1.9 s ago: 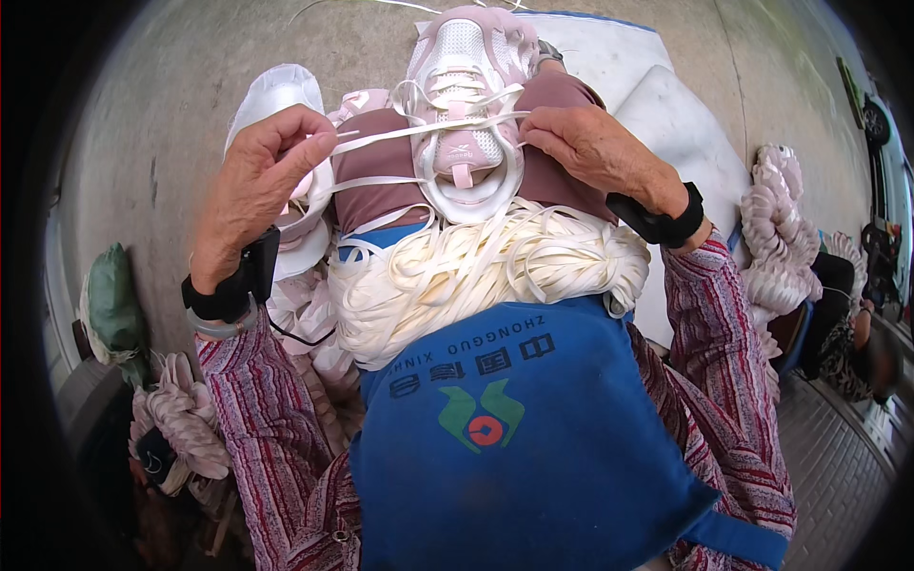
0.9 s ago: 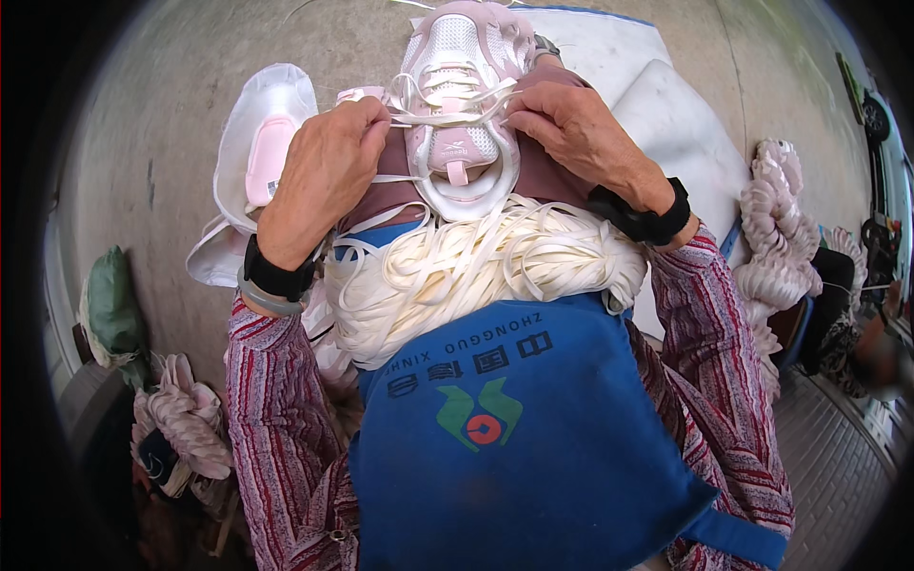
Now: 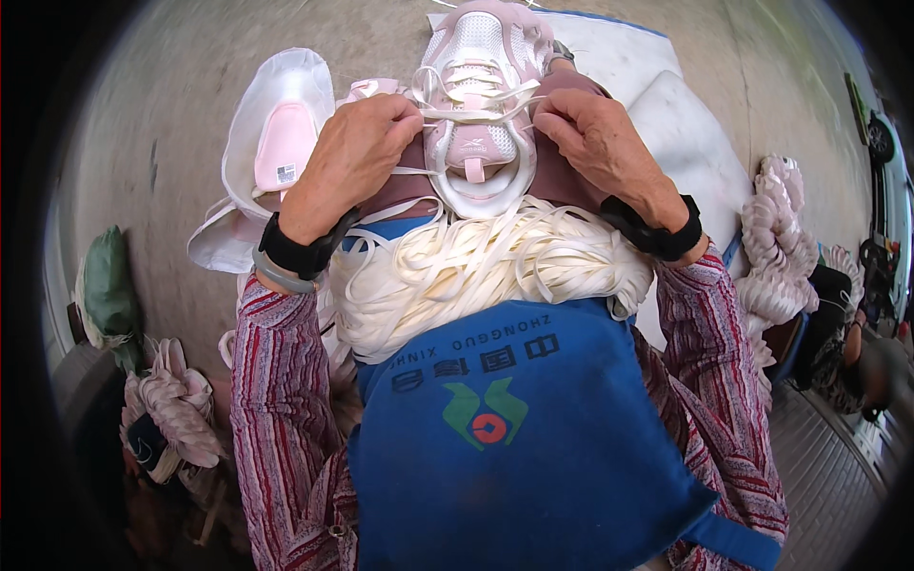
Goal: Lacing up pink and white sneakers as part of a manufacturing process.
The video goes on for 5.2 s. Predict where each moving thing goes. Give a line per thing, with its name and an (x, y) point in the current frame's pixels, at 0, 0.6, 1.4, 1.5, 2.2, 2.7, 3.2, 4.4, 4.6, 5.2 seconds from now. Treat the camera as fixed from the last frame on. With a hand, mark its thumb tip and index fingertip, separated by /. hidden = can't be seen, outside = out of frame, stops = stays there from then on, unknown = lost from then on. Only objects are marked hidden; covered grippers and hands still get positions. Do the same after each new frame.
pink and white sneaker upper: (480, 111) (494, 110) (485, 106) (483, 107) (482, 107) (476, 109) (484, 90) (486, 107) (493, 104) (483, 101)
flat white shoelace: (474, 113) (490, 111) (481, 106) (479, 107) (475, 106) (451, 105) (451, 100) (489, 106) (491, 86) (468, 88)
left hand: (414, 120)/(410, 118) (442, 120)/(428, 122) (439, 136)/(424, 116) (444, 150)/(429, 123) (439, 135)/(424, 128) (444, 134)/(430, 124) (440, 129)/(429, 124) (471, 53)/(460, 50) (467, 88)/(460, 71) (448, 91)/(442, 77)
right hand: (544, 122)/(546, 126) (537, 125)/(543, 123) (531, 133)/(548, 119) (525, 142)/(543, 128) (524, 150)/(514, 130) (483, 74)/(486, 71) (469, 136)/(475, 127) (561, 106)/(567, 97) (520, 63)/(527, 54) (495, 125)/(495, 113)

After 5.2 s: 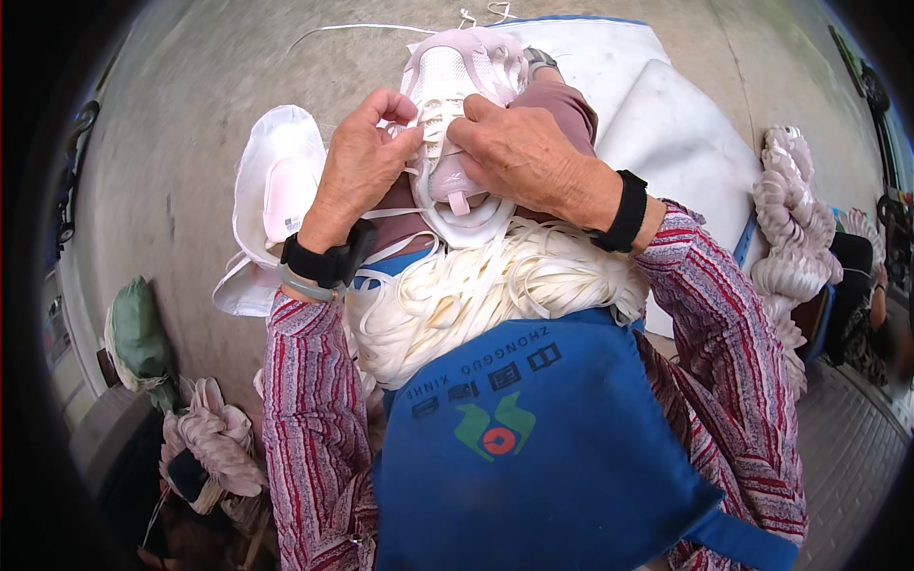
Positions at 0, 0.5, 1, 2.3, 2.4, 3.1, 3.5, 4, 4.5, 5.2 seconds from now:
pink and white sneaker upper: (454, 136) (457, 149) (463, 139) (456, 115) (451, 116) (447, 143) (273, 206) (285, 206) (321, 172) (308, 208)
pink and white sneaker upper: hidden hidden hidden hidden hidden hidden (447, 141) (374, 160) stops
pink and white sneaker upper: (278, 178) (278, 178) (278, 178) (278, 178) (278, 178) (278, 178) (278, 178) (277, 268) (265, 250) (264, 333)
flat white shoelace: (437, 126) (429, 135) (460, 118) (442, 118) (442, 118) (415, 131) hidden hidden hidden hidden
left hand: (419, 132)/(412, 119) (422, 142)/(418, 129) (426, 115)/(418, 121) (489, 217)/(476, 196) (490, 216)/(477, 191) (449, 239)/(445, 211) (251, 282)/(253, 256) (272, 275)/(284, 272) (274, 212)/(290, 222) (294, 292)/(292, 279)
right hand: (470, 157)/(468, 145) (435, 110)/(434, 98) (476, 72)/(482, 72) (522, 245)/(534, 231) (526, 267)/(539, 260) (533, 178)/(530, 169) (473, 149)/(471, 136) (299, 267)/(318, 213) (298, 179)/(315, 173) (309, 169)/(315, 163)

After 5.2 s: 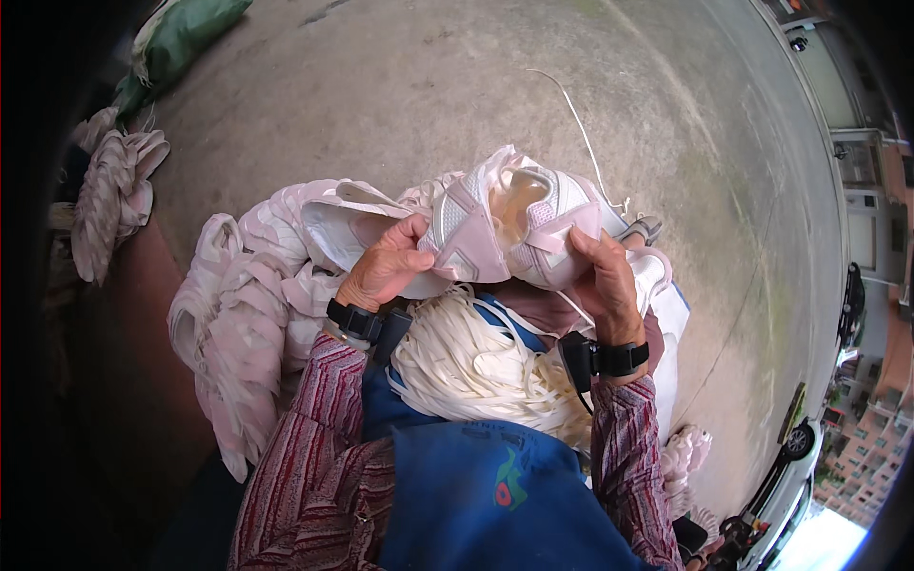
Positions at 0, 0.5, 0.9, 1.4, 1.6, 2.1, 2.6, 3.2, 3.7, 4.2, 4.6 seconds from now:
pink and white sneaker upper: (511, 221) (498, 238) (485, 232) (453, 223) (452, 215) (396, 240) (423, 201) stops
pink and white sneaker upper: (650, 293) (650, 293) (650, 293) (650, 293) (650, 293) (640, 304) (633, 311) (622, 317) stops
pink and white sneaker upper: (350, 228) (350, 228) (356, 258) (396, 160) hidden hidden hidden hidden hidden hidden hidden
left hand: (432, 250)/(435, 236) (459, 335)/(456, 317) (397, 299)/(408, 288) (446, 109)/(469, 151) (447, 187)/(460, 133) (359, 230)/(347, 216) (600, 310)/(604, 271) (558, 327)/(592, 288) (559, 336)/(611, 315) (589, 448)/(612, 427) (565, 450)/(601, 434)
right hand: (577, 228)/(558, 214) (505, 265)/(514, 260) (467, 327)/(475, 302) (416, 319)/(418, 308) (413, 300)/(419, 285) (593, 324)/(614, 301) (597, 346)/(614, 338) (580, 362)/(597, 355) (592, 360)/(607, 355) (603, 450)/(600, 442) (603, 452)/(603, 443)

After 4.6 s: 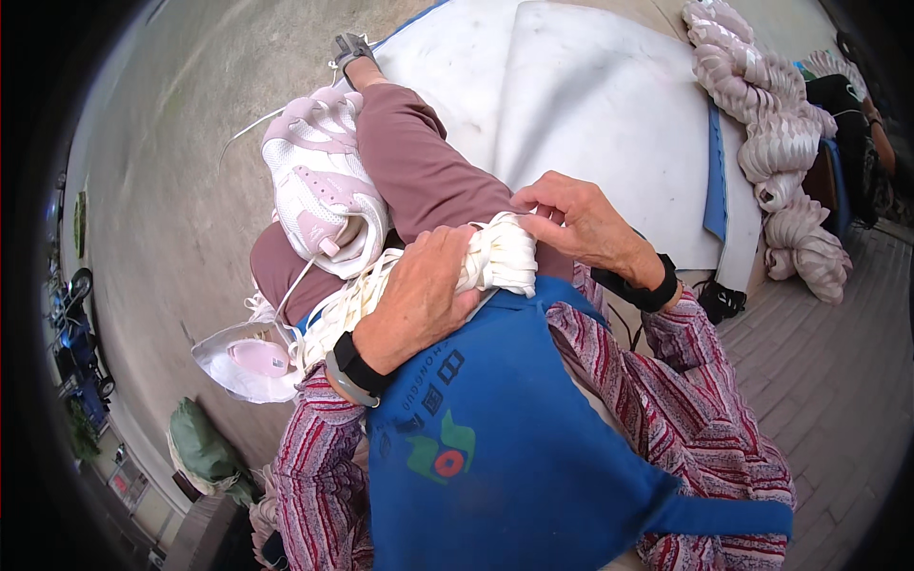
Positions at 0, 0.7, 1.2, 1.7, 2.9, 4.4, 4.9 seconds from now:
bundle of white shoelaces: (421, 283) (420, 286) (423, 281) (361, 254) (287, 300) (403, 250) (392, 276)
flat white shoelace: (523, 213) (519, 203) (587, 155) (421, 300) (295, 279) hidden (502, 196)
left hand: (478, 294)/(479, 231) (487, 290)/(485, 229) (491, 282)/(486, 220) (366, 218)/(348, 185) (267, 373)/(242, 307) (480, 217)/(440, 149) (457, 234)/(455, 183)
right hand: (529, 222)/(521, 214) (542, 192)/(540, 189) (604, 134)/(602, 136) (545, 382)/(532, 368) (292, 248)/(305, 185) (534, 153)/(526, 150) (515, 197)/(513, 185)

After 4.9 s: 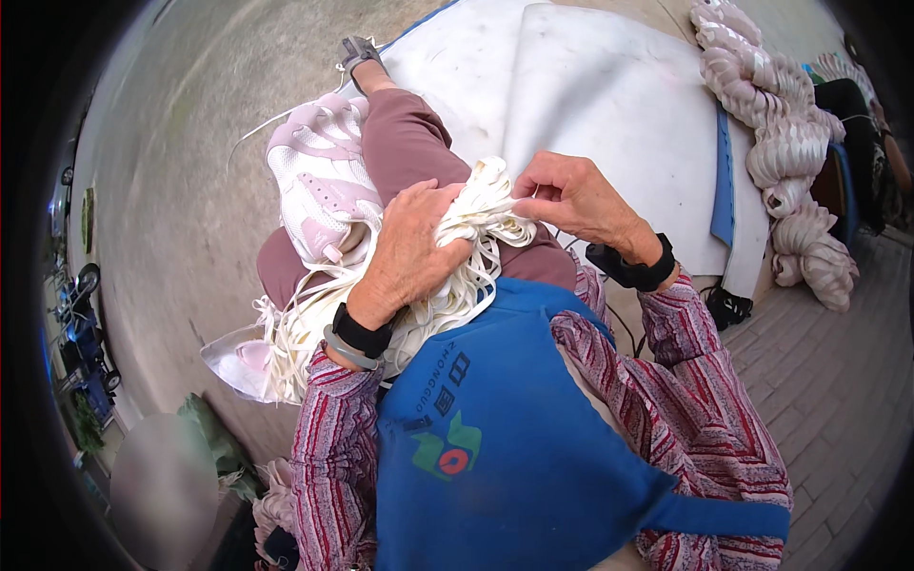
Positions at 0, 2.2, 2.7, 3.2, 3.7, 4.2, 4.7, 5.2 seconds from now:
bundle of white shoelaces: (400, 278) (395, 273) (389, 278) (397, 279) (392, 287) (373, 296) (342, 321) (342, 321)
flat white shoelace: (510, 203) (494, 176) (512, 167) (546, 137) (688, 125) (676, 133) (334, 253) (362, 247)
left hand: (465, 240)/(463, 188) (487, 258)/(447, 181) (499, 260)/(464, 175) (491, 248)/(476, 173) (495, 238)/(478, 167) (497, 246)/(443, 156) (219, 244)/(238, 221) (163, 345)/(166, 332)
right hand: (523, 203)/(522, 191) (500, 191)/(482, 178) (525, 169)/(516, 164) (570, 122)/(567, 119) (862, 142)/(868, 146) (762, 24)/(753, 21) (393, 269)/(387, 252) (620, 116)/(623, 117)

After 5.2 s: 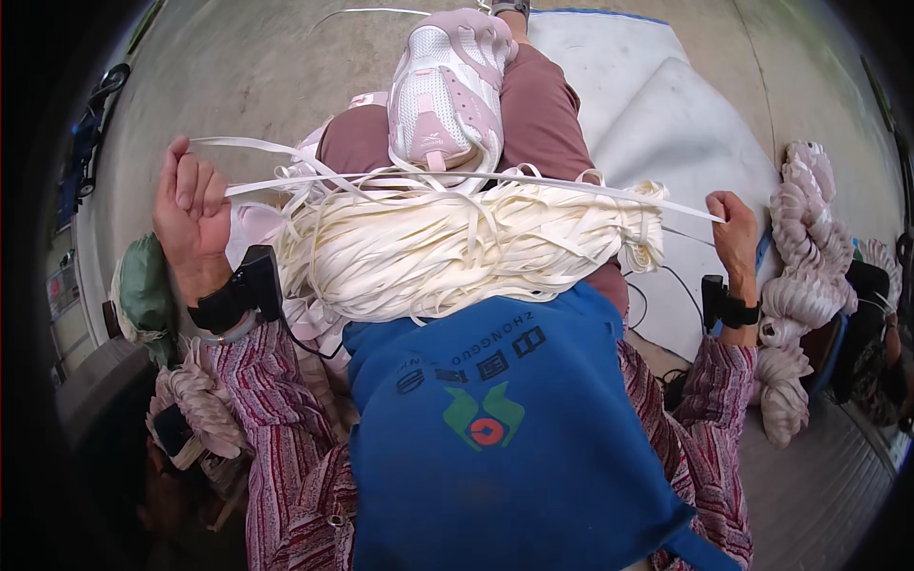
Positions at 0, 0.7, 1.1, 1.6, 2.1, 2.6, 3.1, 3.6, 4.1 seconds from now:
flat white shoelace: (478, 176) (406, 170) (401, 98) (427, 80) (347, 145) (399, 143) (446, 158) (407, 155) (424, 160)
left hand: (168, 157)/(182, 143) (440, 186)/(494, 174) (407, 256)/(439, 269) (263, 249)/(286, 230) (242, 107)/(258, 88) (257, 134)/(279, 132) (421, 147)/(396, 127) (324, 121)/(344, 125) (406, 92)/(397, 104)
right hand: (717, 200)/(715, 201) (419, 109)/(383, 174) (500, 62)/(479, 70) (475, 73)/(457, 85) (454, 146)/(435, 168) (497, 88)/(496, 90) (482, 141)/(496, 116) (492, 89)/(494, 90) (471, 82)/(474, 78)

